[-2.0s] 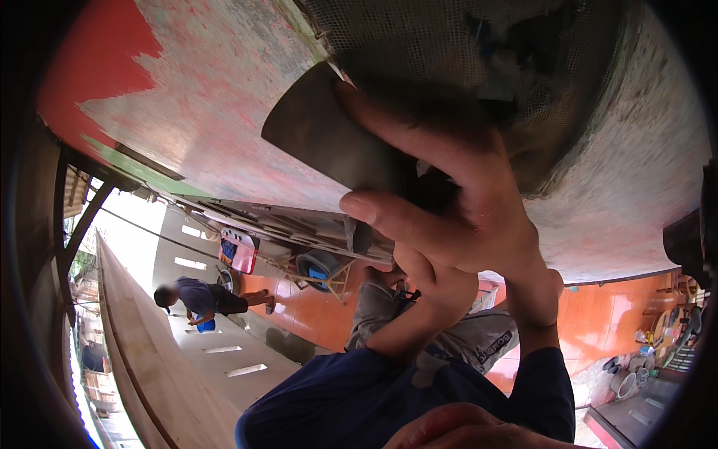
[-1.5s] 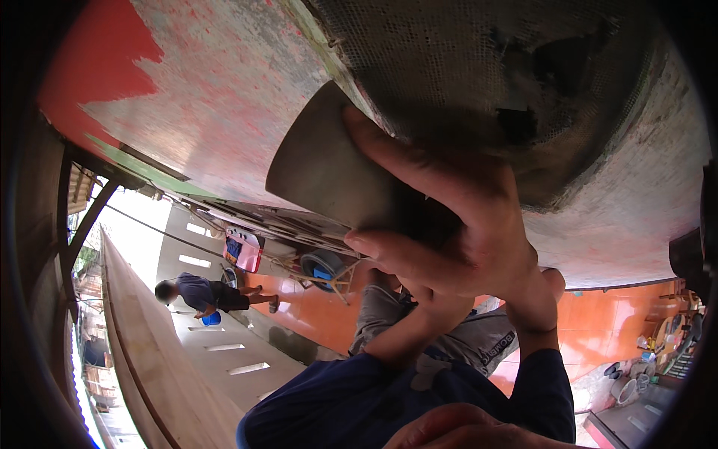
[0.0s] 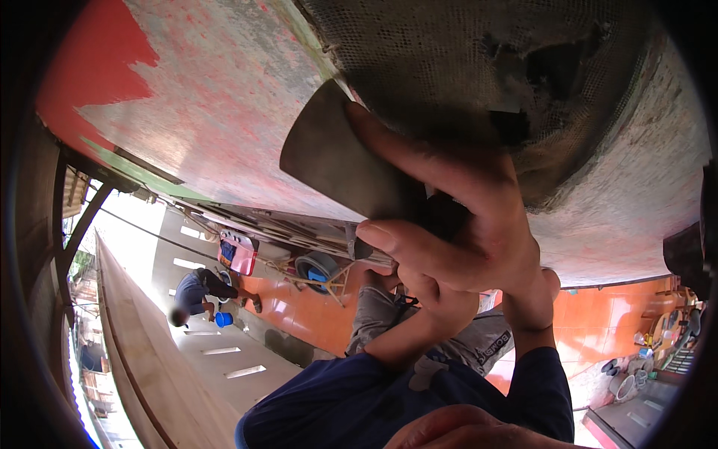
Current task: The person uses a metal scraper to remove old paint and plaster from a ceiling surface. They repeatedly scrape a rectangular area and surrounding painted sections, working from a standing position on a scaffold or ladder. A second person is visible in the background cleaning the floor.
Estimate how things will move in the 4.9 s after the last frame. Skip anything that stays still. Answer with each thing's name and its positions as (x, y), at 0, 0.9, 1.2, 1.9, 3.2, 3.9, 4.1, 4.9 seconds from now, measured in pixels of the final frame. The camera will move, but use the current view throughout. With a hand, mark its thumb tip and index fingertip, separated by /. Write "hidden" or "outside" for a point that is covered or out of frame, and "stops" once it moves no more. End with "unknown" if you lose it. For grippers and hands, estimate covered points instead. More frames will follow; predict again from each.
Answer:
metal scraper with wooden handle: (353, 166) (334, 164) (347, 157) (347, 155) (354, 136) (394, 101) (396, 102) (379, 103)
left hand: (423, 272)/(429, 222) (439, 262)/(420, 236) (452, 265)/(439, 229) (466, 238)/(444, 218) (439, 235)/(425, 200) (444, 197)/(372, 134) (445, 201)/(376, 132) (436, 185)/(358, 132)
right hand: (384, 240)/(371, 131) (361, 228)/(356, 111) (380, 232)/(359, 120) (385, 220)/(355, 116) (379, 204)/(348, 92) (427, 148)/(377, 133) (429, 153)/(377, 127) (404, 150)/(369, 138)

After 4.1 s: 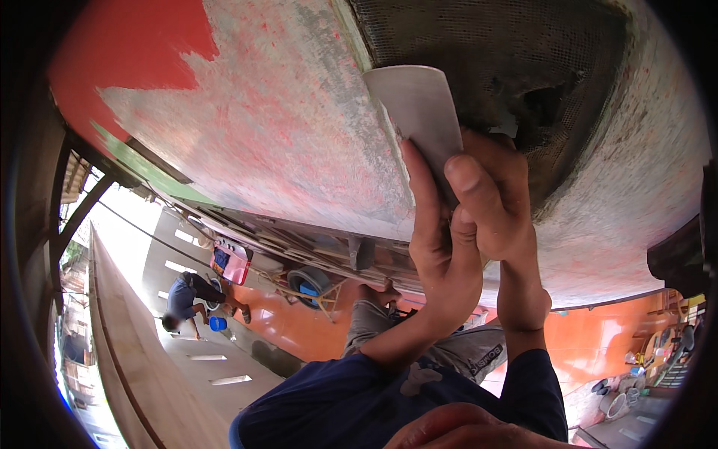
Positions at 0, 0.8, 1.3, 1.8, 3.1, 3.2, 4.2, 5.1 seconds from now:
metal scraper with wooden handle: (426, 126) (412, 126) (374, 135) (388, 121) (395, 129) (384, 126) (376, 138) (353, 96)
left hand: (460, 208)/(402, 149) (452, 196)/(386, 148) (453, 232)/(439, 202) (464, 223)/(446, 188) (445, 217)/(413, 165) (442, 217)/(419, 172) (459, 225)/(454, 199) (464, 204)/(442, 185)
right hand: (456, 167)/(408, 145) (441, 163)/(401, 154) (388, 202)/(376, 104) (405, 189)/(389, 92) (402, 196)/(381, 108) (399, 196)/(380, 108) (397, 199)/(385, 103) (371, 162)/(368, 64)

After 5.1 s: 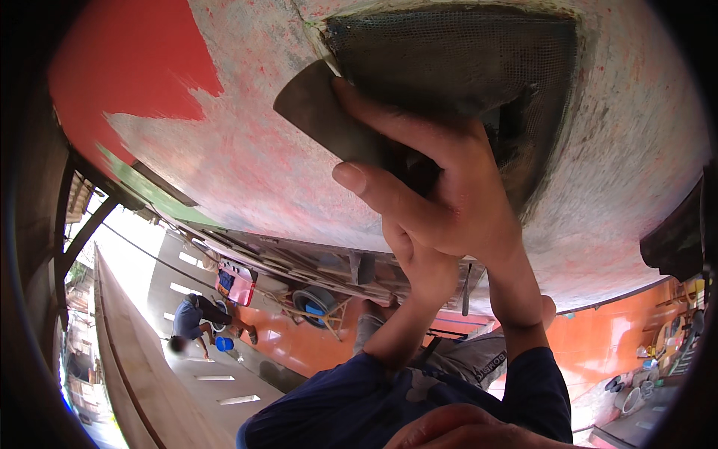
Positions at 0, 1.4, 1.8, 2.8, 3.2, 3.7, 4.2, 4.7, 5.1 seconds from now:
metal scraper with wooden handle: (341, 126) (385, 89) (389, 84) (386, 106) (402, 91) (403, 87) (383, 91) (378, 104) (376, 110)
left hand: (448, 215)/(428, 199) (417, 175)/(365, 118) (415, 173)/(354, 121) (423, 173)/(352, 112) (446, 173)/(369, 105) (448, 162)/(364, 95) (427, 181)/(355, 100) (407, 182)/(339, 108) (411, 195)/(349, 109)
right hand: (356, 183)/(348, 100) (377, 119)/(375, 95) (386, 114)/(383, 93) (383, 93)/(379, 80) (392, 70)/(387, 62) (401, 71)/(389, 53) (382, 74)/(376, 65) (373, 79)/(361, 65) (379, 89)/(376, 81)

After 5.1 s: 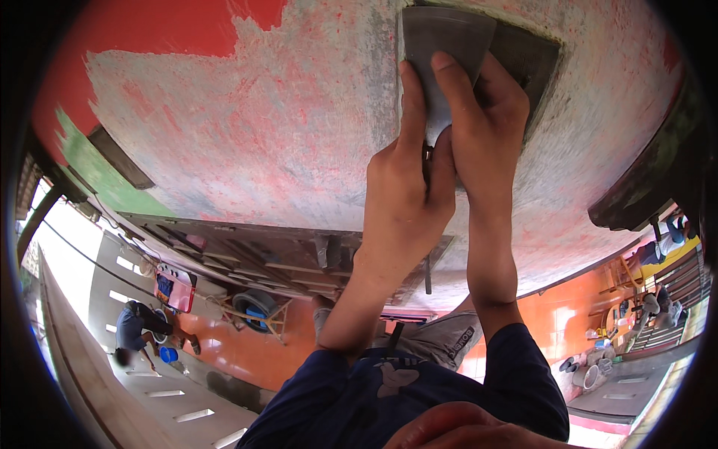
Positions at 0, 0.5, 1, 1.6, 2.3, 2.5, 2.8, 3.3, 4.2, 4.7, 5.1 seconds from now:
metal scraper with wooden handle: (431, 74) (430, 74) (417, 76) (428, 74) (444, 79) (444, 80) (436, 76) (422, 78) (428, 73) (443, 39) (443, 47)
left hand: (441, 146)/(401, 70) (431, 142)/(396, 68) (407, 138)/(393, 64) (416, 142)/(400, 66) (439, 136)/(409, 63) (437, 135)/(406, 61) (427, 136)/(403, 58) (412, 132)/(393, 54) (423, 125)/(403, 46) (452, 115)/(444, 43) (446, 99)/(414, 68)
right hand: (447, 58)/(435, 54) (446, 52)/(437, 55) (438, 51)/(434, 36) (450, 54)/(443, 40) (455, 54)/(448, 36) (435, 76)/(442, 44) (444, 49)/(441, 34) (438, 51)/(436, 32) (455, 39)/(450, 27) (441, 51)/(445, 28) (430, 52)/(432, 30)

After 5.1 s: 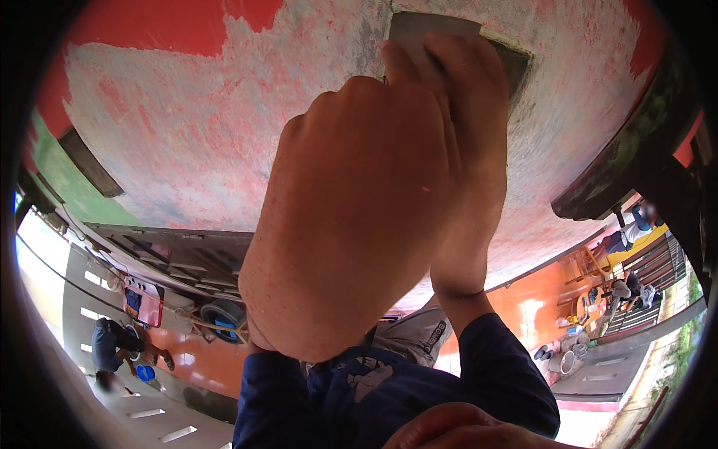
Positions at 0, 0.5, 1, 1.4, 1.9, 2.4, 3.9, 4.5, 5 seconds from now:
metal scraper with wooden handle: (424, 58) (439, 121) (386, 89) (411, 76) (437, 67) (450, 69) (340, 234) (364, 300) (362, 244)
left hand: (428, 107)/(397, 77) (430, 181)/(400, 100) (381, 121)/(427, 139) (437, 100)/(471, 122) (467, 85)/(487, 85) (484, 93)/(482, 67) (351, 256)/(376, 263) (360, 315)/(377, 316) (359, 278)/(370, 273)
right hand: (409, 62)/(413, 42) (472, 79)/(454, 65) (406, 67)/(391, 67) (441, 78)/(420, 56) (461, 130)/(432, 72) (491, 130)/(457, 66) (358, 222)/(370, 229) (395, 268)/(381, 280) (379, 229)/(376, 236)

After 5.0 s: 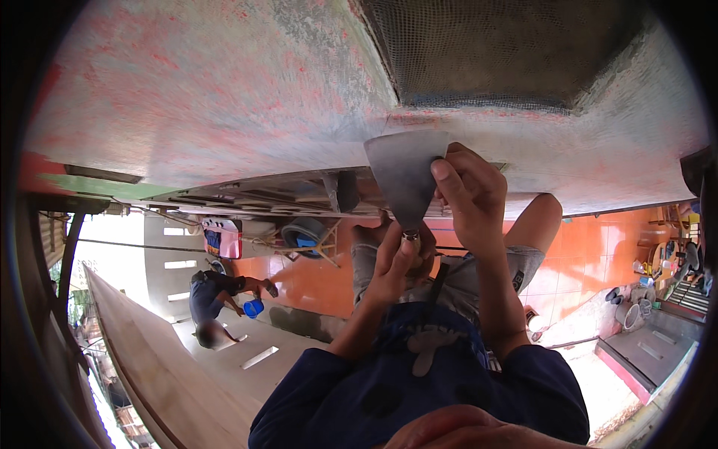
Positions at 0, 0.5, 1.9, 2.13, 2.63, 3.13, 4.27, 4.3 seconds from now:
metal scraper with wooden handle: (408, 191) (364, 169) (350, 159) (347, 154) (327, 144) (326, 132) (264, 118) (263, 118)
left hand: (404, 242)/(426, 227) (378, 233)/(399, 205) (392, 240)/(396, 197) (381, 237)/(397, 197) (368, 243)/(387, 195) (372, 242)/(396, 181) (295, 247)/(338, 142) (293, 243)/(338, 138)
right hand: (432, 170)/(430, 178) (367, 151)/(353, 135) (355, 145)/(345, 160) (349, 140)/(340, 147) (323, 133)/(321, 133) (328, 105)/(319, 129) (241, 64)/(273, 104) (245, 58)/(270, 97)

